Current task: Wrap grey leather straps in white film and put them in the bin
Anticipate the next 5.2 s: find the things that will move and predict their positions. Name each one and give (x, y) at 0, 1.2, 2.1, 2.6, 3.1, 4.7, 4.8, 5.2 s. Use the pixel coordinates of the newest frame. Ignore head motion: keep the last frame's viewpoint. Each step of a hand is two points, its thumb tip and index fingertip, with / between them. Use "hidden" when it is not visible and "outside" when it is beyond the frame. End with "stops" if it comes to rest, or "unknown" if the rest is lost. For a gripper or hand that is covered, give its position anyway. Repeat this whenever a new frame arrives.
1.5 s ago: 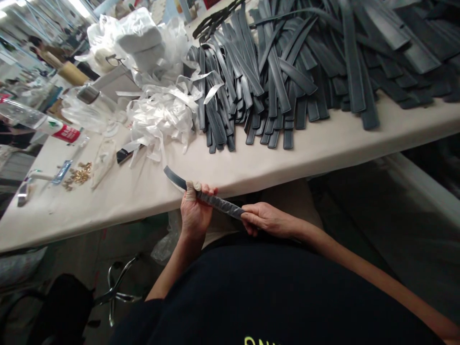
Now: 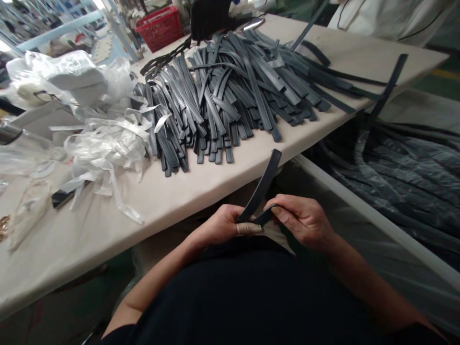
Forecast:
grey leather strap in film: (259, 203) (433, 242) (347, 165) hidden hidden hidden hidden hidden
grey leather strap, partly wrapped: (363, 139) (363, 139) (402, 131) outside outside hidden hidden hidden
white film sleeve: hidden hidden hidden hidden hidden (121, 182) (123, 192) (158, 211)
left hand: (264, 232)/(261, 231) (350, 174)/(338, 169) (201, 196)/(211, 188) (202, 197)/(212, 187) (205, 195)/(215, 187) (121, 187)/(128, 193) (124, 190)/(134, 195) (160, 230)/(169, 234)

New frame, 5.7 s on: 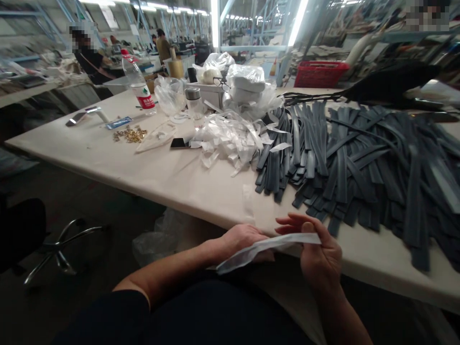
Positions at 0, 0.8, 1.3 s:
white film sleeve: (264, 245) (257, 253) (258, 264)
left hand: (274, 261)/(274, 250) (272, 245)/(276, 254) (279, 256)/(274, 263)
right hand: (302, 222)/(288, 216) (300, 283)/(274, 280) (271, 241)/(266, 253)

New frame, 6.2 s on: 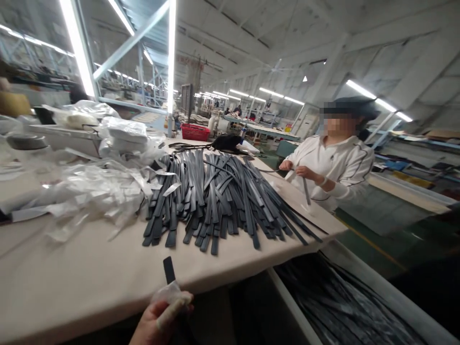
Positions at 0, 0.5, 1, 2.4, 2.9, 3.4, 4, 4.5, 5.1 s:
grey leather strap, partly wrapped: (170, 275) (176, 310) outside (194, 329) (187, 344) (186, 340) (187, 314) (180, 289) (197, 312)
white film sleeve: (169, 293) (163, 307) (157, 321) (162, 317) (164, 322) (161, 322) outside (179, 334) (166, 321)

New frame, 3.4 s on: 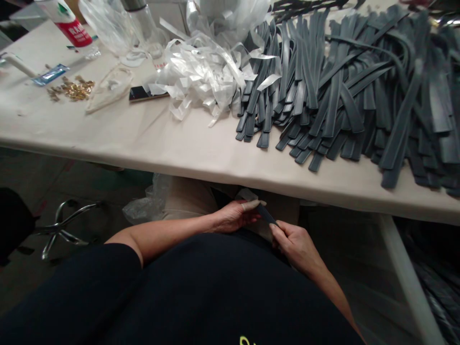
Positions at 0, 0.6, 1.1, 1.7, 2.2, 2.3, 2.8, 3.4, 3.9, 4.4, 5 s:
grey leather strap, partly wrapped: (267, 217) (273, 204) (267, 186) (282, 207) (269, 227) (270, 226) (270, 223) (287, 213) (279, 220) (270, 229) (270, 227)
white film sleeve: (249, 198) (260, 215) (265, 211) (253, 199) (257, 206) (257, 206) (257, 205) (254, 201) (252, 202) (258, 205) (257, 205)
left hand: (261, 201)/(263, 204) (273, 230)/(272, 240) (262, 232)/(261, 235) (262, 197)/(256, 205) (262, 200)/(260, 207) (262, 200)/(260, 208) (264, 203)/(261, 208) (262, 200)/(257, 207) (261, 199)/(257, 206) (264, 202)/(260, 207) (264, 205)/(261, 208)
right hand: (269, 225)/(274, 243) (280, 216)/(271, 224) (267, 197)/(261, 202) (288, 215)/(287, 234) (279, 233)/(283, 257) (280, 233)/(284, 256) (276, 229)/(278, 251) (288, 224)/(281, 238) (285, 232)/(282, 249) (278, 240)/(284, 261) (279, 237)/(284, 257)

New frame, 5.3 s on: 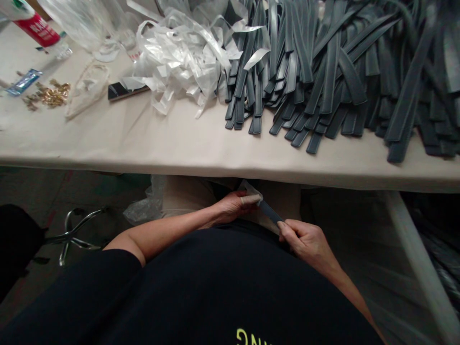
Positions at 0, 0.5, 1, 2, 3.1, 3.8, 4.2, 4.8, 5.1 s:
grey leather strap, partly wrapped: (271, 214) (272, 213) (276, 217) (272, 223) (274, 214) (279, 206) (275, 205) (303, 201) (293, 213)
white film sleeve: (253, 195) (252, 195) (251, 194) (260, 203) (258, 203) (258, 200) (258, 201) (250, 195) (254, 195)
left hand: (263, 196)/(259, 198) (259, 193)/(257, 197) (257, 195)/(260, 197) (265, 197)/(261, 207) (265, 201)/(261, 208) (267, 201)/(261, 206) (267, 201)/(263, 206) (260, 194)/(258, 199) (261, 192)/(258, 199)
right hand: (279, 224)/(285, 243) (281, 223)/(287, 243) (286, 229)/(289, 248) (270, 222)/(258, 211) (271, 214)/(265, 210) (272, 210)/(270, 212) (268, 209)/(268, 208) (285, 204)/(283, 205) (278, 214)/(279, 217)

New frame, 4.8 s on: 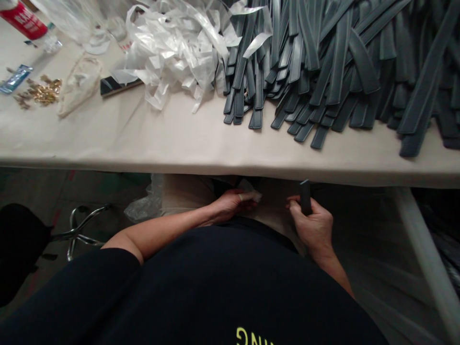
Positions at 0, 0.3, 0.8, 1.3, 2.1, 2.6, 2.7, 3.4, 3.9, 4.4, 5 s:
grey leather strap, partly wrapped: (305, 198) (295, 210) (275, 206) (418, 214) (405, 219) (294, 205) (274, 200) (275, 205) (296, 197) (254, 197) (245, 199)
white film sleeve: (250, 193) (254, 192) (265, 221) (325, 210) (295, 211) (233, 199) (237, 198) (246, 205) (243, 204) (237, 195) (236, 189)
left hand: (261, 192)/(258, 196) (262, 189)/(258, 197) (272, 209)/(268, 220) (257, 228)/(251, 227) (220, 220)/(215, 218) (229, 181)/(233, 179) (231, 179)/(234, 176) (226, 174)/(226, 177) (243, 182)/(239, 182) (235, 173)/(233, 173) (233, 170)/(228, 175)
right hand: (286, 202)/(284, 202) (279, 211)/(280, 214) (264, 214)/(264, 214) (352, 203)/(353, 207) (360, 210)/(367, 214) (272, 209)/(261, 205) (255, 207)/(247, 210) (257, 218)/(261, 230) (270, 202)/(265, 205) (237, 205)/(242, 208) (234, 204)/(240, 207)

